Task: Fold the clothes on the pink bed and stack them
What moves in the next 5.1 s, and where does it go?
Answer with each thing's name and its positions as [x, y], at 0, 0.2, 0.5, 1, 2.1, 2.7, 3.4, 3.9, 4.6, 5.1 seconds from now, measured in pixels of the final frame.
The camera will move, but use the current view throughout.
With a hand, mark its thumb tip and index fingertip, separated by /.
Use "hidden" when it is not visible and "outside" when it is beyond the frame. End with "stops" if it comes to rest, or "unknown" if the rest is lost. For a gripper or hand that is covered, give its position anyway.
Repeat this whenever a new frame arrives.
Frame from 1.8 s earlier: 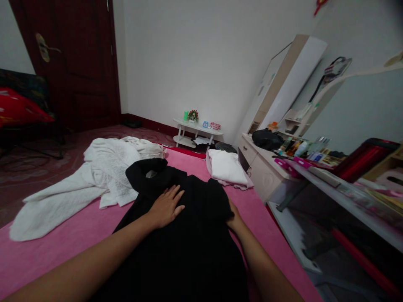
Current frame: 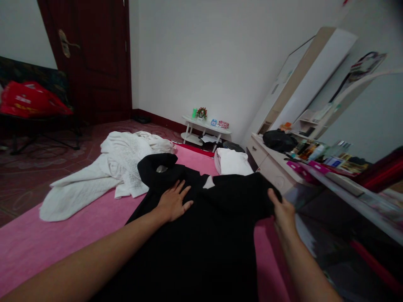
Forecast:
black long-sleeved top: [195, 231] [200, 232] [196, 233] [192, 229] [197, 220] [194, 236] [187, 242] [195, 237] [194, 229] [195, 233]
left hand: [193, 201]/[191, 187] [192, 201]/[191, 187] [188, 199]/[191, 185] [156, 155]/[165, 149] [177, 156]/[176, 154] [184, 205]/[190, 191] unknown
right hand: [270, 191]/[268, 190] [288, 197]/[293, 197] [231, 213]/[230, 198] [227, 207]/[230, 195] [261, 187]/[259, 187] [234, 219]/[228, 207] outside/[236, 300] [264, 256]/[254, 254] [230, 205]/[231, 197] [229, 206]/[230, 198]

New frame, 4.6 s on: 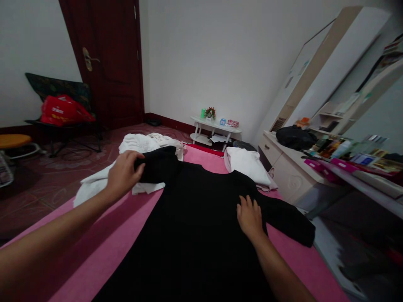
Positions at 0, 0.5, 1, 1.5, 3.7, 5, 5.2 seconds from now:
black long-sleeved top: [205, 225] [206, 227] [206, 232] [209, 234] [220, 233] [213, 220] [212, 219]
left hand: [147, 165]/[145, 157] [177, 159]/[179, 152] [167, 217]/[170, 207] [149, 238]/[140, 238] unknown
right hand: [241, 204]/[242, 196] [240, 205]/[241, 198] [244, 199]/[243, 193] [257, 186]/[259, 179] [281, 237]/[274, 229] [238, 180]/[235, 174] [245, 186]/[252, 175]

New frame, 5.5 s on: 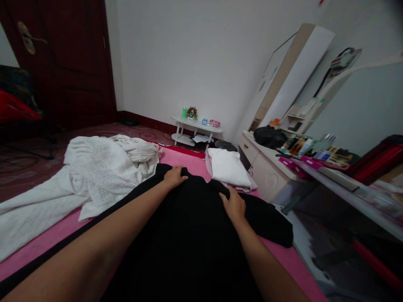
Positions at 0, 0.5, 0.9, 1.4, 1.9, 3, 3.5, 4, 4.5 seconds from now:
black long-sleeved top: [189, 235] [193, 236] [192, 235] [192, 232] [195, 238] [192, 244] stops
left hand: [186, 177]/[183, 167] [187, 179]/[188, 175] [187, 179]/[188, 175] [183, 172]/[182, 171] [184, 200]/[193, 187] outside outside [200, 222]/[198, 204] [199, 220]/[198, 203]
right hand: [223, 194]/[227, 186] [221, 187]/[219, 177] [221, 181]/[219, 171] [227, 186]/[227, 180] [237, 203]/[235, 189] outside outside/[248, 287] [222, 210]/[226, 200] [221, 210]/[223, 200]

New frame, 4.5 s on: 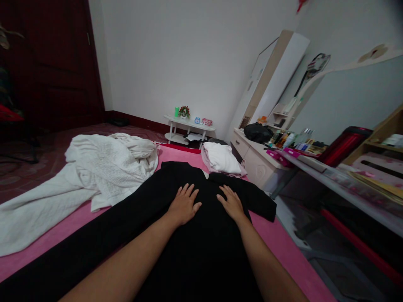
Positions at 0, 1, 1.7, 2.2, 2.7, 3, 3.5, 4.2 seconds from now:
black long-sleeved top: [196, 228] [196, 228] [199, 220] [193, 229] [193, 229] [190, 247] [199, 272] [181, 251]
left hand: [201, 203]/[199, 190] [204, 201]/[202, 189] [201, 201]/[199, 188] [200, 201]/[198, 188] [174, 238]/[182, 222] [112, 219]/[108, 195] [159, 161]/[166, 158] unknown
right hand: [219, 195]/[220, 187] [215, 207]/[213, 195] [223, 174]/[227, 172] [213, 185]/[213, 174] [208, 191]/[209, 183] [208, 191]/[209, 183] [216, 187]/[214, 185] [199, 196]/[203, 196]

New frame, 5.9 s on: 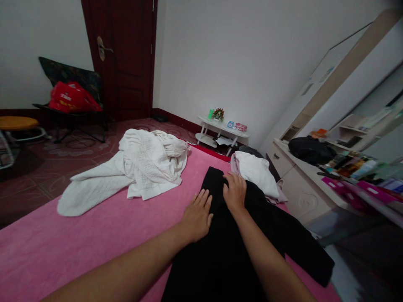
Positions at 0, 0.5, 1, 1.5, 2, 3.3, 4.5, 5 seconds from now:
black long-sleeved top: [220, 239] [227, 279] [227, 279] [227, 279] [227, 270] [235, 274] [234, 251] [236, 262]
left hand: [212, 214]/[213, 197] [213, 211]/[211, 197] [203, 213]/[212, 204] [213, 221]/[219, 208] [213, 221]/[220, 210] [209, 206]/[212, 196] [218, 183]/[224, 174] [226, 226]/[229, 206]
right hand: [226, 186]/[223, 178] [211, 192]/[213, 183] outside [265, 298]/[255, 279] [339, 244]/[328, 248] outside unknown

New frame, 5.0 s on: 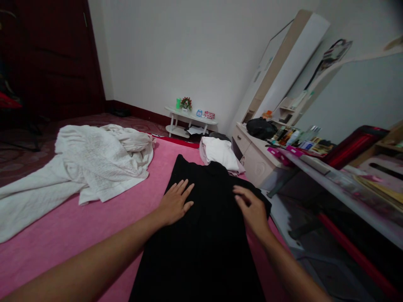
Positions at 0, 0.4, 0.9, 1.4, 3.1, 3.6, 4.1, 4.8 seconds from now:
black long-sleeved top: [201, 226] [198, 233] [191, 245] [195, 244] [185, 237] [187, 222] [185, 226] [189, 232]
left hand: [192, 202]/[194, 185] [193, 203]/[194, 186] [190, 213]/[202, 213] [199, 203]/[203, 184] [164, 165]/[163, 165] [157, 170]/[156, 167] [136, 147]/[142, 144] outside

